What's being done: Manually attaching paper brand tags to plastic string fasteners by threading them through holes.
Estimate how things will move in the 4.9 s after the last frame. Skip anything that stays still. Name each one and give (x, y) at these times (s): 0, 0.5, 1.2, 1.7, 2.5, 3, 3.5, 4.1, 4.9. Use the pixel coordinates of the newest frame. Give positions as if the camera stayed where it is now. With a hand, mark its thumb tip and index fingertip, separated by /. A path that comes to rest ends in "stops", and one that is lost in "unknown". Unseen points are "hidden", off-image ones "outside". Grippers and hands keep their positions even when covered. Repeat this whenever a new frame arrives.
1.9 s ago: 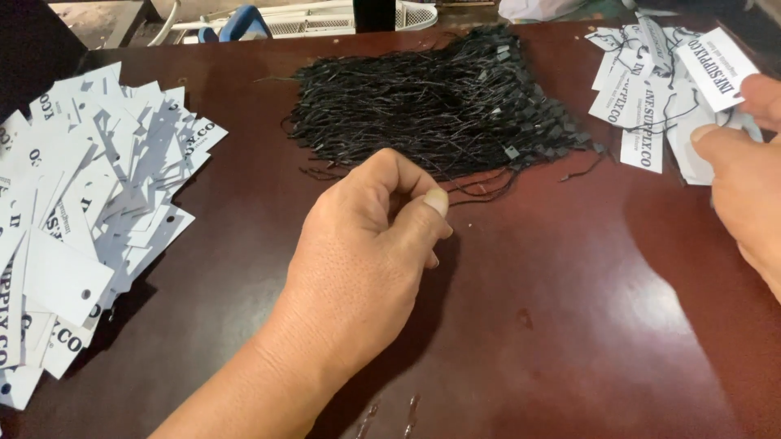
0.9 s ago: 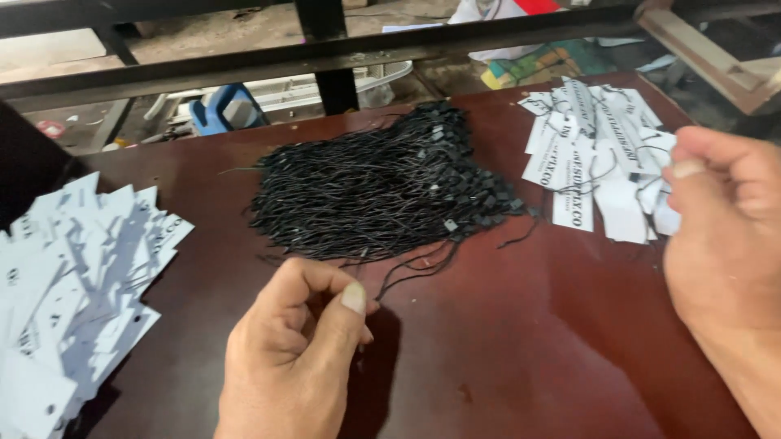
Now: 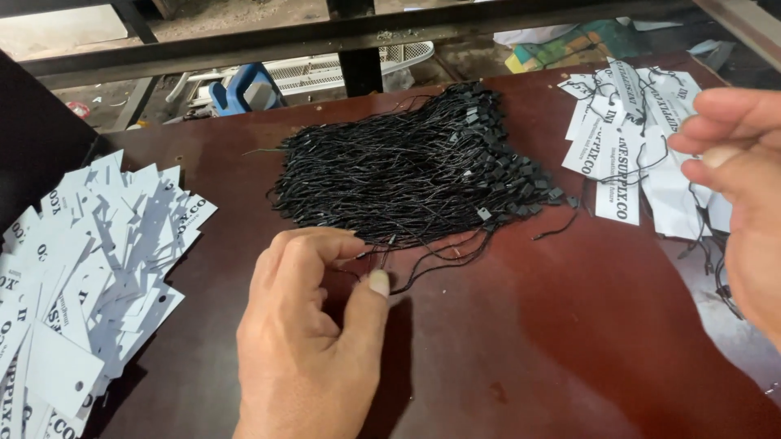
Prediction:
bundle of black string fasteners: (409, 171) (409, 171) (409, 171) (409, 171) (409, 171) (419, 178) (433, 186) (427, 180) (423, 186)
left hand: (372, 282)/(362, 259) (418, 260)/(369, 193) (403, 265)/(358, 203) (315, 217)/(294, 184) (413, 231)/(338, 134) (419, 221)/(383, 111) (412, 175)/(367, 105) (414, 241)/(389, 118) (436, 165)/(368, 99)
right hand: (709, 156)/(703, 106) (559, 195)/(546, 146) (508, 262)/(482, 243) (513, 255)/(492, 216) (487, 213)/(493, 104) (431, 112)/(421, 73) (451, 129)/(433, 109) (483, 197)/(431, 104) (433, 146)/(428, 90)

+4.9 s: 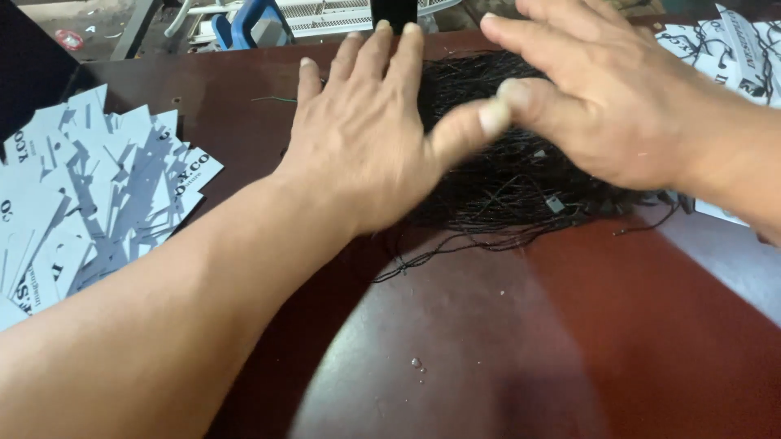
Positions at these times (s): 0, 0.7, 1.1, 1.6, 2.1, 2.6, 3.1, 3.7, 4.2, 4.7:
bundle of black string fasteners: (478, 152) (466, 144) (459, 139) (448, 143) (434, 143) (412, 151) (410, 148) (416, 147) (421, 147) (422, 163)
left hand: (506, 127)/(415, 33) (525, 201)/(435, 81) (517, 200)/(433, 82) (486, 194)/(410, 84) (461, 190)/(389, 88) (436, 194)/(372, 92) (441, 174)/(371, 73) (441, 144)/(373, 67) (445, 128)/(371, 59) (446, 150)/(371, 73)
right hand: (506, 101)/(495, 26) (485, 140)/(497, 66) (482, 142)/(492, 75) (479, 142)/(487, 77) (460, 143)/(471, 79) (439, 143)/(456, 82) (455, 40)/(470, 15) (443, 63)/(456, 46) (451, 79)/(459, 46) (459, 93)/(468, 57)

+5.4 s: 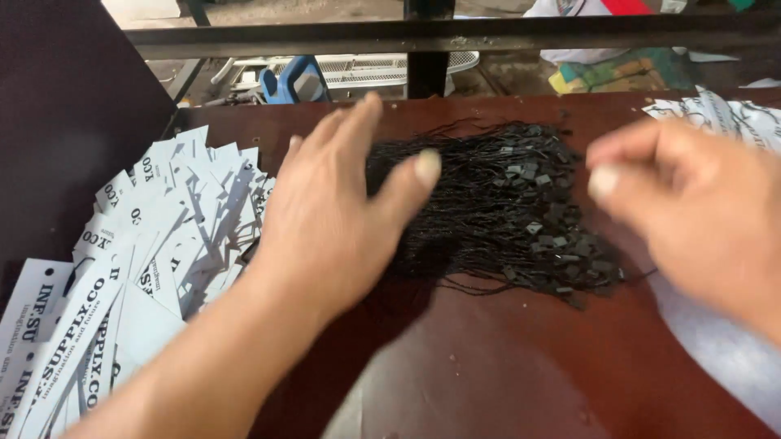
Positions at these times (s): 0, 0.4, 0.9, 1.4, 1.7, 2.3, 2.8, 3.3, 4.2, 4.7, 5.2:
black string fastener: hidden hidden hidden (575, 292) (584, 301) (612, 236) (523, 295) (451, 323) (454, 237) (455, 195) (497, 264)
left hand: (432, 159)/(374, 99) (422, 266)/(407, 221) (411, 263)/(399, 231) (403, 259)/(396, 233) (572, 321)/(574, 266) (505, 243)/(503, 250) (405, 286)/(430, 275) (452, 356)/(445, 262) (376, 332)/(382, 194) (421, 192)/(417, 142) (206, 206)/(169, 193)
right hand: (602, 172)/(594, 160) (573, 293)/(576, 295) (580, 308)/(603, 316) (582, 310)/(603, 321) (601, 306)/(611, 311) (721, 248)/(706, 231) (671, 291)/(642, 297) (469, 319)/(469, 301) (390, 266)/(390, 280) (467, 185)/(467, 211) (485, 194)/(479, 201)

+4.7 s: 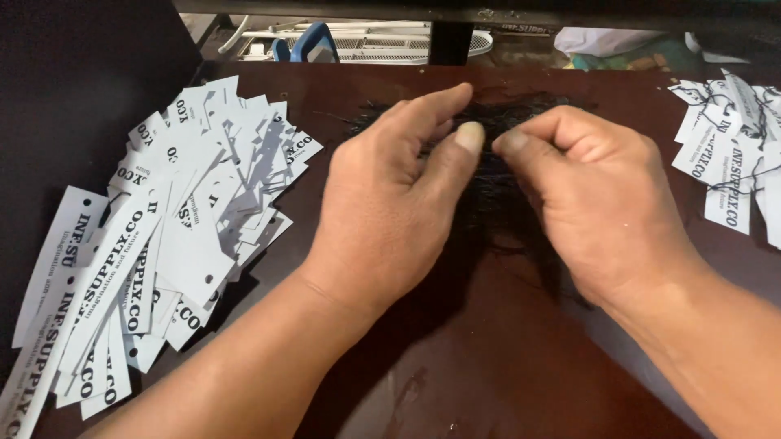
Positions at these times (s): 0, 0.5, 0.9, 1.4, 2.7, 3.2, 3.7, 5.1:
black string fastener: (491, 149) (525, 218) (560, 225) (601, 233) (574, 228) (574, 237) stops
white INF.SUPPLY.CO paper tag: hidden hidden hidden hidden (187, 218) (224, 139) (238, 167) (275, 168)
left hand: (468, 132)/(461, 90) (239, 152)/(201, 138) (216, 151)/(183, 162) (215, 135)/(186, 148) (162, 144)/(159, 168) (164, 76)/(191, 88) (188, 155)/(148, 135) (121, 180)/(116, 210)
right hand: (502, 139)/(501, 164) (520, 149)/(512, 157) (601, 115)/(593, 122) (594, 146)/(589, 150) (573, 166)/(569, 181) (568, 171)/(565, 180) stops

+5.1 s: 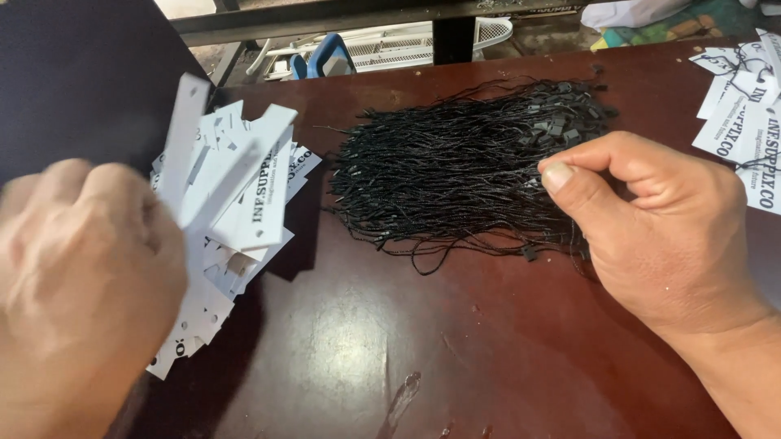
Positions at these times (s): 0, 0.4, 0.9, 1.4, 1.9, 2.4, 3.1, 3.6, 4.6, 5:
black string fastener: (571, 232) hidden hidden hidden (572, 192) (582, 172) (585, 184) (587, 194) (723, 193) (721, 200)
white INF.SUPPLY.CO paper tag: (181, 152) (383, 127) (575, 207) (592, 206) (510, 204) (505, 211) (536, 278) (609, 266) (771, 289) (772, 286)
left hand: (139, 207)/(136, 234) (326, 174)/(340, 124) (498, 255)/(521, 209) (537, 213)/(536, 191) (516, 236)/(546, 169) (532, 253)/(571, 162) (557, 210)/(575, 217) (551, 190)/(542, 213) (520, 39)/(541, 21) (526, 102)/(547, 82)
right hand: (557, 166)/(552, 173) (552, 171)/(549, 184) (577, 137)/(568, 147) (632, 99)/(616, 107) (587, 159)/(575, 154) (605, 173)/(610, 184) (591, 199)/(593, 217) (594, 203)/(582, 207) (702, 219)/(690, 172) (718, 222)/(718, 189)

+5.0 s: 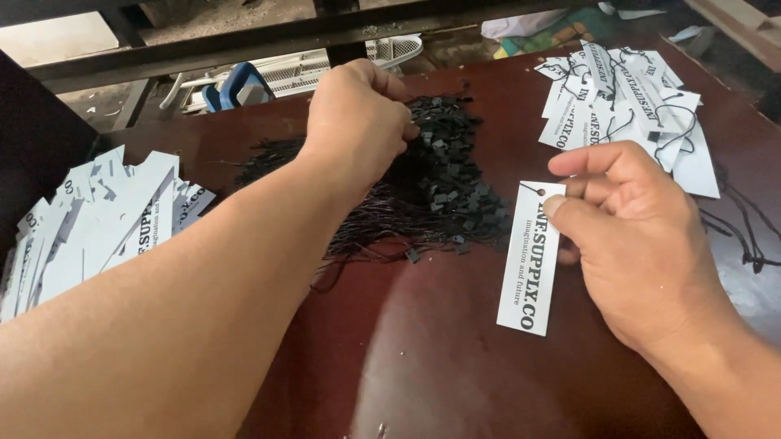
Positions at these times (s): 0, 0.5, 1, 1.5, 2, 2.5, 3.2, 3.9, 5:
black string fastener: (531, 188) (541, 185) (606, 106) (642, 80) (667, 105) stops
white INF.SUPPLY.CO paper tag: (531, 257) (528, 244) (590, 169) (635, 134) (631, 140) stops
black string fastener: hidden hidden hidden (538, 220) (538, 220) (519, 231) (497, 243) (508, 238) (464, 246)
left hand: (390, 119)/(404, 101) (394, 111)/(406, 95) (450, 263)/(453, 252) (462, 305)/(460, 298) (432, 277)/(448, 274) (416, 266)/(429, 271) (436, 285)/(429, 302) (493, 248)/(494, 244) (362, 245)/(340, 266)
right hand: (550, 204)/(547, 176) (557, 211)/(542, 185) (619, 143)/(622, 107) (660, 107)/(681, 69) (571, 168)/(557, 147) (509, 250)/(484, 255) (506, 254)/(514, 255) (525, 246)/(532, 235) (559, 227)/(556, 220)

